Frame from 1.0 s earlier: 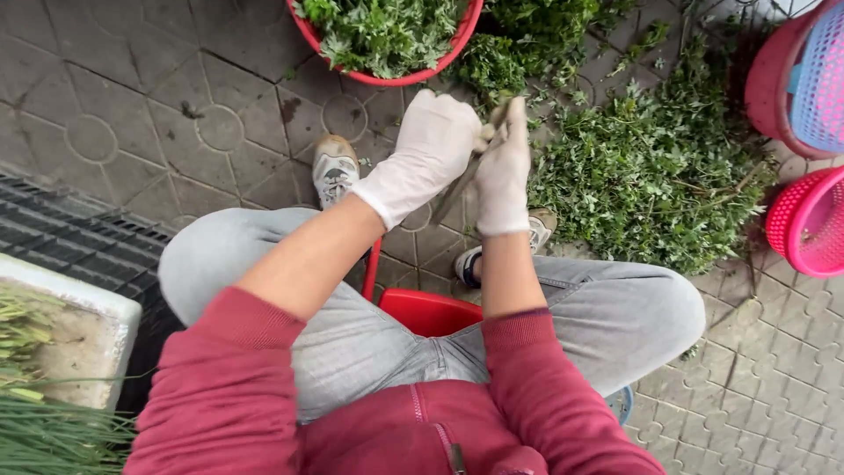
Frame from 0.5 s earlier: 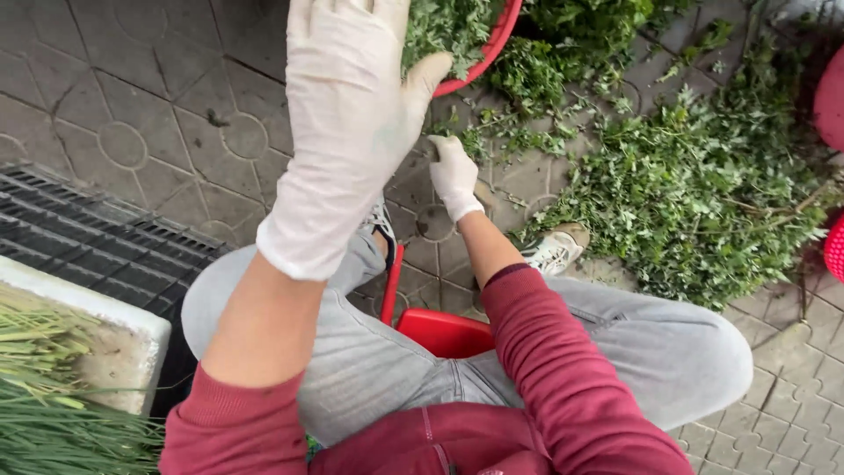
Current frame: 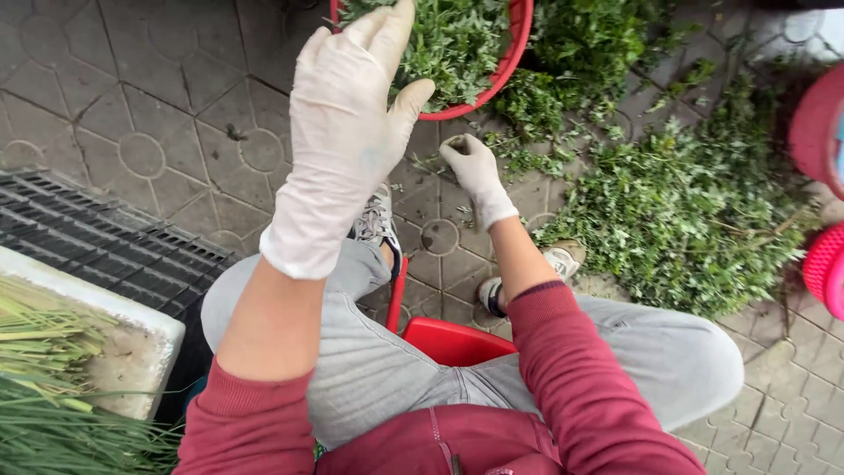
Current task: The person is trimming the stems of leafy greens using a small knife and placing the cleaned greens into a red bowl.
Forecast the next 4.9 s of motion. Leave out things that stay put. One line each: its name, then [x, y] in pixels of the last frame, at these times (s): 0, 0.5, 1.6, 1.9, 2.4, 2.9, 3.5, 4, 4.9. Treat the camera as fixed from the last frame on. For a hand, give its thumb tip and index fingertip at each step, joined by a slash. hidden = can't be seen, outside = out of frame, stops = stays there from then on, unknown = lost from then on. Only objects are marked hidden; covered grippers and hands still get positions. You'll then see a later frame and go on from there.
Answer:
small knife: [516, 241] [532, 250] [496, 200] [486, 205] [546, 238] [543, 269] [529, 268] [565, 235] [505, 206]
thin-stemmed green sprig: [427, 164] [521, 164] hidden hidden hidden hidden hidden hidden hidden
leafy green sprig: hidden [468, 161] [468, 161] [468, 161] [515, 178] [523, 186] [538, 190] [519, 180] hidden
small pale green sprig: hidden hidden hidden hidden [465, 205] [465, 205] [465, 205] [465, 205] [468, 178]
left hand: [430, 86]/[411, 13] [500, 167]/[497, 162] [447, 75]/outside [484, 114]/[477, 56] [505, 173]/[496, 161] [507, 180]/[508, 165] [518, 184]/[518, 175] [519, 177]/[501, 178] [475, 151]/[465, 157]
right hand: [443, 148]/[449, 151] [602, 189]/[539, 166] [484, 196]/[491, 192] [481, 179]/[480, 179] [531, 194]/[534, 184] [586, 215]/[548, 183] [548, 210]/[547, 169] [659, 203]/[631, 185] [480, 177]/[481, 176]

